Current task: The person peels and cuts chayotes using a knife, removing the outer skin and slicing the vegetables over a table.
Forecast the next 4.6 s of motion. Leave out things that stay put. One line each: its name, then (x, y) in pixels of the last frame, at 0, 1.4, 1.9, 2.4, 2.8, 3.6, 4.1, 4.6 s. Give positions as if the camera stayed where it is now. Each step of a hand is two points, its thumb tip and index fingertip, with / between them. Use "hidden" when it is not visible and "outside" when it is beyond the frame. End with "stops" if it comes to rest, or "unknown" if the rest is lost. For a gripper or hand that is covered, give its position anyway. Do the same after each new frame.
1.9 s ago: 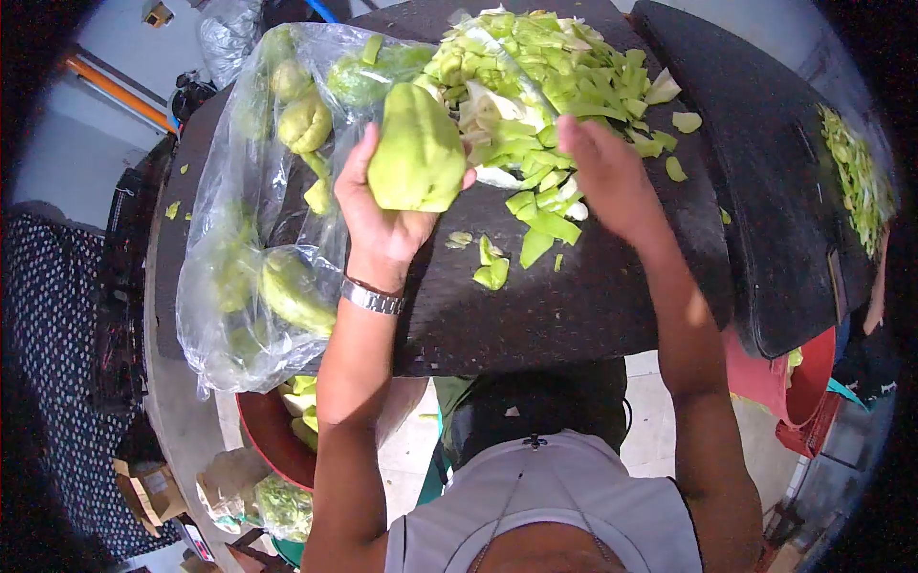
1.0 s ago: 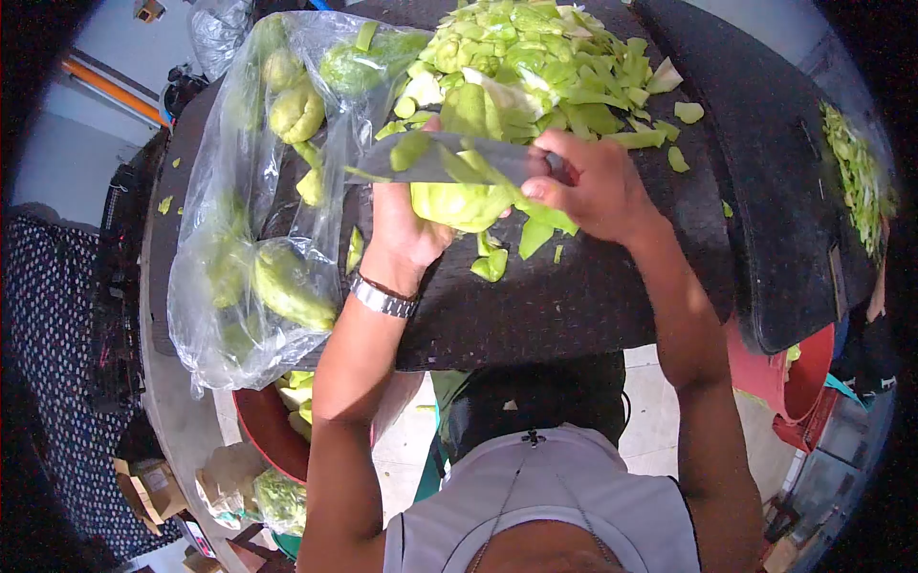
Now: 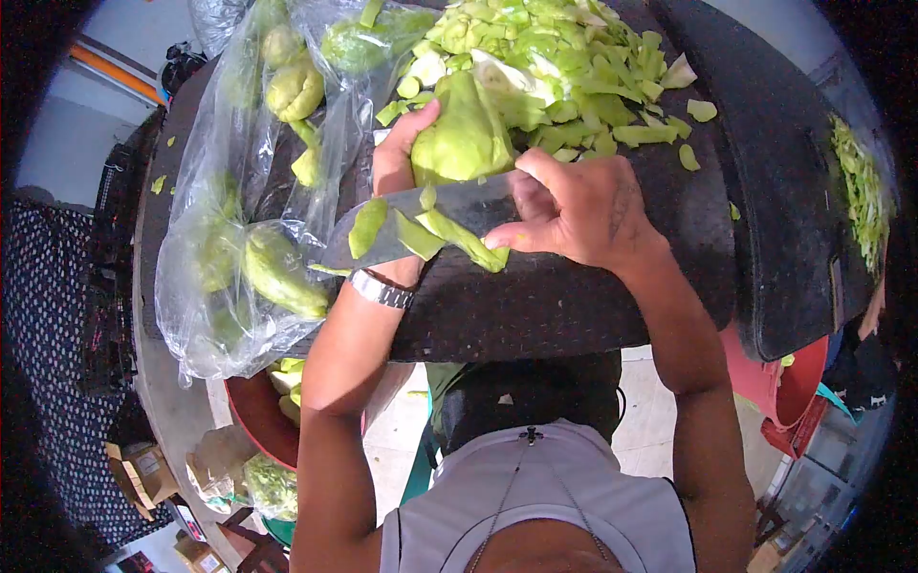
pale green chayote: (462, 138) (466, 157) (469, 135) (468, 143) (473, 140) (474, 151) (457, 138) (435, 131)
large knife with red-brown handle: (480, 206) (505, 126) (486, 200) (502, 159) (508, 173) (580, 85) (581, 115) (579, 115)
left hand: (428, 103)/(463, 101) (415, 107)/(466, 102) (425, 106)/(477, 99) (429, 106)/(481, 104) (427, 102)/(480, 104) (437, 106)/(497, 109) (401, 94)/(475, 89) (385, 93)/(441, 90)
right hand: (495, 241)/(534, 186) (535, 166)/(562, 153) (506, 234)/(542, 182) (526, 200)/(564, 162) (536, 200)/(570, 159) (598, 102)/(624, 122) (609, 87)/(555, 156) (604, 85)/(535, 133)

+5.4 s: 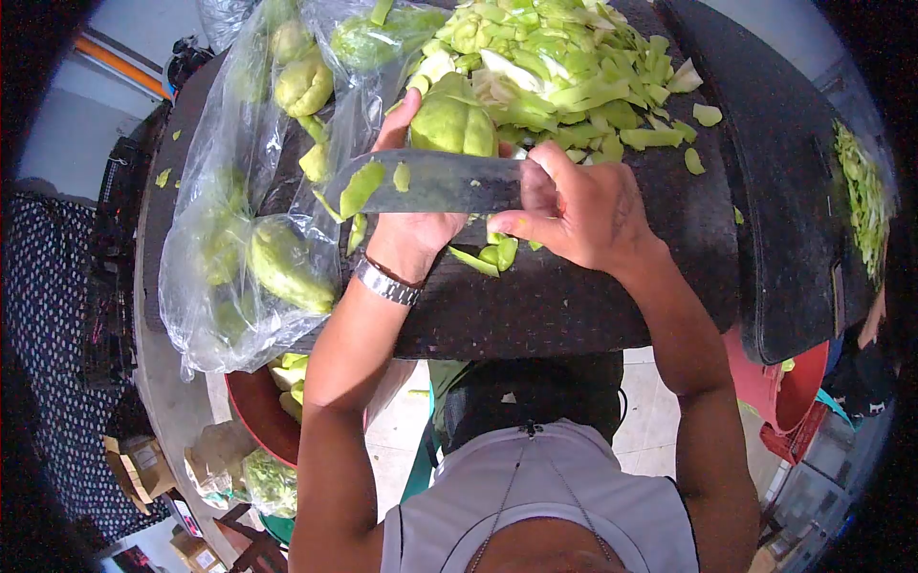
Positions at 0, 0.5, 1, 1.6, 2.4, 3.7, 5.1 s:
pale green chayote: (453, 126) (463, 132) (465, 136) (471, 166) (483, 141) (490, 165) (483, 123)
large knife with red-brown handle: (480, 185) (486, 196) (514, 161) (539, 125) (514, 173) (522, 148) (491, 173)
left hand: (401, 93)/(466, 94) (423, 103)/(482, 99) (431, 107)/(489, 104) (420, 104)/(490, 101) (438, 93)/(502, 97) (450, 110)/(510, 116) (429, 98)/(480, 100)
right hand: (495, 233)/(543, 186) (501, 231)/(543, 188) (536, 201)/(583, 165) (560, 164)/(590, 144) (536, 198)/(573, 168) (546, 176)/(582, 148) (522, 209)/(552, 169)

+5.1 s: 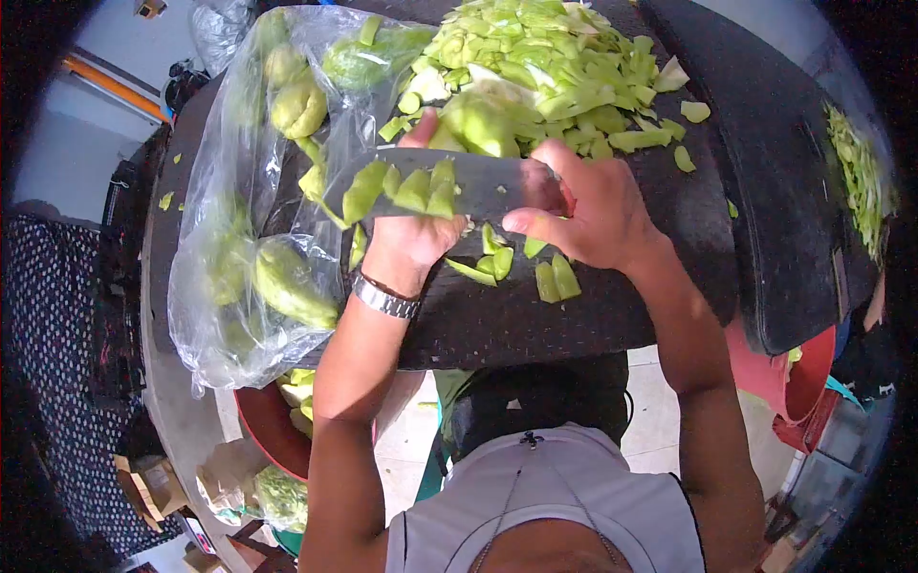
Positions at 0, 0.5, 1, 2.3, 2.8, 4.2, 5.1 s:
pale green chayote: (470, 138) (458, 143) (461, 156) (470, 166) (480, 156) (474, 156) (455, 173)
large knife with red-brown handle: (480, 186) (497, 172) (507, 158) (513, 163) (545, 93) (542, 111) (506, 136)
left hand: (417, 117)/(467, 115) (415, 126)/(470, 114) (398, 138)/(469, 127) (376, 146)/(475, 127) (431, 137)/(493, 121) (423, 120)/(482, 115) (383, 133)/(505, 144)
right hand: (512, 219)/(539, 178) (518, 212)/(556, 173) (529, 193)/(550, 165) (528, 206)/(568, 176) (562, 126)/(568, 149) (554, 148)/(583, 141) (525, 175)/(552, 167)

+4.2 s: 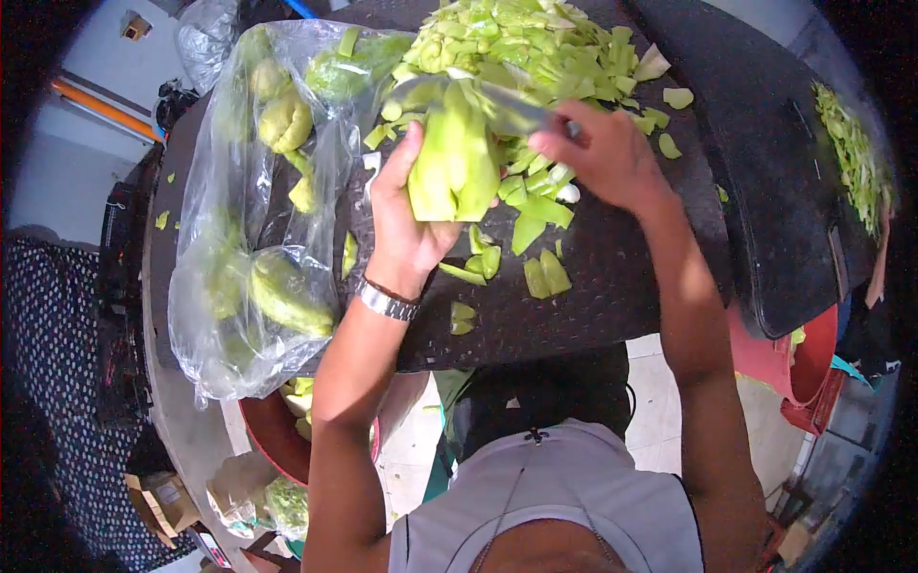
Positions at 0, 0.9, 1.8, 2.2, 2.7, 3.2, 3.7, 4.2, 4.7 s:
pale green chayote: (453, 158) (435, 176) (421, 143) (417, 163) (438, 181) (456, 202) (475, 229) (495, 245) (537, 300)
large knife with red-brown handle: (519, 109) (483, 136) (635, 93) (625, 180) (585, 167) (482, 216) (483, 226) (495, 215) (555, 283)
left hand: (401, 126)/(460, 117) (363, 142)/(481, 143) (364, 123)/(432, 101) (369, 124)/(426, 106) (373, 135)/(425, 120) (400, 155)/(445, 146) (425, 172)/(460, 163) (408, 189)/(459, 167) (531, 362)/(599, 266)
right hand: (532, 144)/(563, 135) (503, 172)/(532, 163) (666, 67)/(587, 113) (660, 153)/(564, 208) (568, 164)/(546, 189) (525, 289)/(499, 256) (520, 291)/(509, 273) (533, 277)/(528, 277) (576, 311)/(585, 285)

